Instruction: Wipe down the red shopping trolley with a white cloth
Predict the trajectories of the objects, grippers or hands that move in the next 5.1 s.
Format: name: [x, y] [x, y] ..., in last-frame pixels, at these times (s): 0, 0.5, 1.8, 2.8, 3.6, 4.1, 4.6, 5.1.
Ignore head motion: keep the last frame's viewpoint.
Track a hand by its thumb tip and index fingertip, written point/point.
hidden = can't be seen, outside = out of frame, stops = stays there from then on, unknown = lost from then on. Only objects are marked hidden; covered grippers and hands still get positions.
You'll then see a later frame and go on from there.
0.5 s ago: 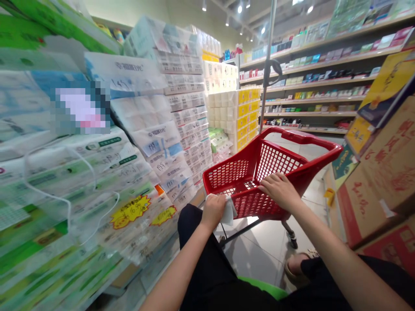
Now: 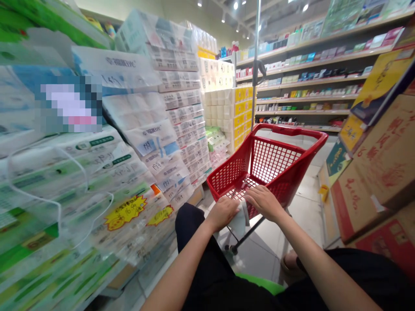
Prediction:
red shopping trolley: [263, 175] [264, 175] [262, 175] [265, 178] [264, 178] [263, 178] [260, 171] [251, 171]
white cloth: [241, 213] [231, 207] [258, 223] [237, 219] [244, 222] [229, 207] [253, 214] [236, 206]
left hand: [239, 210]/[241, 206] [232, 199]/[234, 198] [265, 218]/[258, 216] [242, 215]/[242, 210] [245, 217]/[245, 212] [234, 203]/[235, 200] [258, 204]/[254, 202] [238, 199]/[237, 197]
right hand: [248, 197]/[247, 199] [251, 195]/[253, 200] [270, 204]/[265, 203] [260, 201]/[259, 203] [263, 202]/[260, 203] [267, 197]/[267, 202] [259, 199]/[263, 205] [259, 196]/[265, 203]

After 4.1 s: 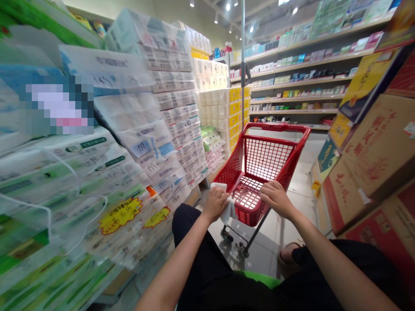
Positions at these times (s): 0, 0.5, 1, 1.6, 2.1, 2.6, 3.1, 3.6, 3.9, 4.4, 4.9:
red shopping trolley: [258, 175] [255, 169] [247, 169] stops
white cloth: [226, 206] [249, 211] [233, 204] [242, 209] [239, 197] [250, 199] [231, 184] [260, 207] [238, 190] [258, 207] [244, 198]
left hand: [230, 201]/[231, 198] [254, 202]/[250, 200] [235, 197]/[233, 195] [244, 207]/[248, 201] [253, 207]/[253, 201] [262, 201]/[261, 196] [236, 178]/[238, 175] [267, 208]/[268, 201] [242, 184]/[245, 182] [263, 203]/[263, 198] [248, 185]/[246, 185]
right hand: [262, 194]/[262, 199] [255, 196]/[258, 202] [255, 193]/[260, 200] [266, 194]/[269, 200] [271, 191]/[274, 198] [264, 192]/[264, 197] [267, 193]/[267, 199] [272, 193]/[272, 201] [273, 195]/[273, 201] [272, 195]/[271, 201] [263, 193]/[264, 199]

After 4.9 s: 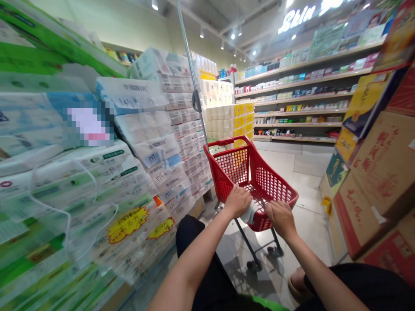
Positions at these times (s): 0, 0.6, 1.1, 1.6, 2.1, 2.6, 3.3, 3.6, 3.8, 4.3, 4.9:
white cloth: [248, 211] [255, 223] [236, 196] [259, 226] [241, 199] [255, 203] [240, 201] [220, 189] [237, 201] [244, 204] [250, 206]
left hand: [252, 198]/[251, 197] [259, 221]/[260, 212] [238, 189]/[239, 186] [264, 220]/[262, 214] [242, 190]/[241, 189] [255, 194]/[252, 193] [238, 196]/[242, 191] [220, 186]/[221, 181] [241, 197]/[238, 191] [241, 200]/[244, 193] [251, 206]/[250, 198]
right hand: [268, 207]/[268, 213] [265, 209]/[265, 213] [266, 207]/[266, 213] [271, 209]/[270, 215] [276, 209]/[276, 215] [274, 205]/[277, 213] [276, 208]/[281, 215] [274, 207]/[280, 215] [271, 207]/[277, 215] [274, 208]/[280, 215] [267, 207]/[273, 214]

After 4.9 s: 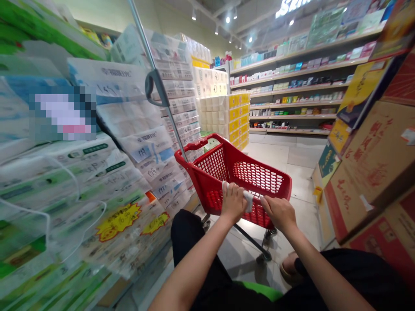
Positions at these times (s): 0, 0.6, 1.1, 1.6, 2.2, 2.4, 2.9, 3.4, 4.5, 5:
red shopping trolley: [235, 180] [236, 179] [234, 180] [235, 180] [236, 181] [238, 182] [240, 177] [247, 176] [250, 176] [250, 176]
white cloth: [244, 200] [227, 191] [242, 197] [235, 195] [221, 190] [224, 197] [240, 209] [235, 212] [237, 217] [254, 218]
left hand: [245, 199]/[245, 191] [225, 188]/[227, 181] [242, 196]/[242, 189] [232, 190]/[235, 186] [220, 187]/[224, 183] [227, 192]/[227, 189] [250, 217]/[247, 210] [238, 197]/[236, 203] [235, 196]/[239, 189] [246, 204]/[245, 207]
right hand: [262, 200]/[267, 207] [266, 200]/[271, 207] [263, 199]/[268, 205] [268, 198]/[272, 204] [262, 225]/[255, 205] [273, 218]/[273, 208] [263, 212]/[269, 208] [253, 212]/[259, 211] [240, 208]/[238, 207] [256, 211]/[256, 207]

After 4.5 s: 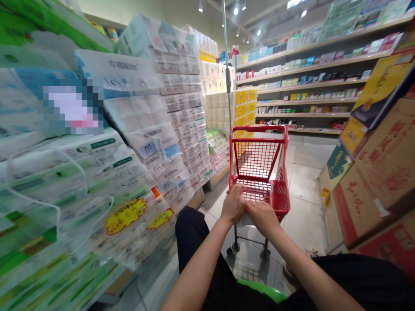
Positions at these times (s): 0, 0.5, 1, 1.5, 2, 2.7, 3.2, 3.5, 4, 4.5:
white cloth: [244, 217] [262, 219] [260, 223] [280, 202] [274, 212] [275, 191] [277, 195] [278, 184] [276, 201] [264, 212]
left hand: [242, 196]/[247, 188] [253, 204]/[252, 207] [242, 204]/[241, 208] [257, 211]/[245, 207] [255, 212]/[243, 208] [258, 210]/[245, 207] [256, 214]/[244, 211] [258, 212]/[247, 208] [258, 212]/[248, 208] [252, 213]/[247, 208]
right hand: [247, 208]/[244, 206] [263, 212]/[263, 207] [261, 215]/[258, 211] [277, 194]/[272, 191] [276, 215]/[270, 210] [278, 195]/[274, 194] [277, 195]/[276, 192] [278, 181]/[273, 179] [276, 214]/[271, 206] [262, 213]/[260, 205]

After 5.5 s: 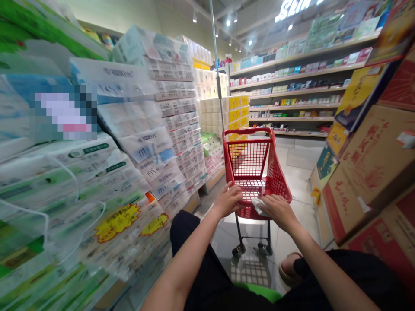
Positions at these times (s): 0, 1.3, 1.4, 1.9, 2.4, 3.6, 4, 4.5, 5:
red shopping trolley: [254, 175] [257, 174] [257, 175] [251, 174] [248, 177] [252, 176] [254, 174] [262, 175] [271, 176]
white cloth: [259, 206] [251, 208] [257, 210] [263, 208] [245, 213] [244, 197] [251, 186] [239, 190] [247, 190]
left hand: [246, 207]/[244, 200] [246, 209]/[248, 203] [248, 211]/[246, 204] [238, 193]/[236, 198] [234, 200]/[232, 206] [241, 195]/[237, 200] [235, 198]/[232, 197] [235, 197]/[229, 191] [237, 196]/[231, 189]
right hand: [259, 205]/[261, 204] [249, 206]/[251, 205] [256, 207]/[258, 207] [262, 205]/[265, 205] [246, 212]/[246, 213] [245, 193]/[245, 192] [254, 182]/[254, 180] [246, 192]/[240, 186] [252, 193]/[246, 184]

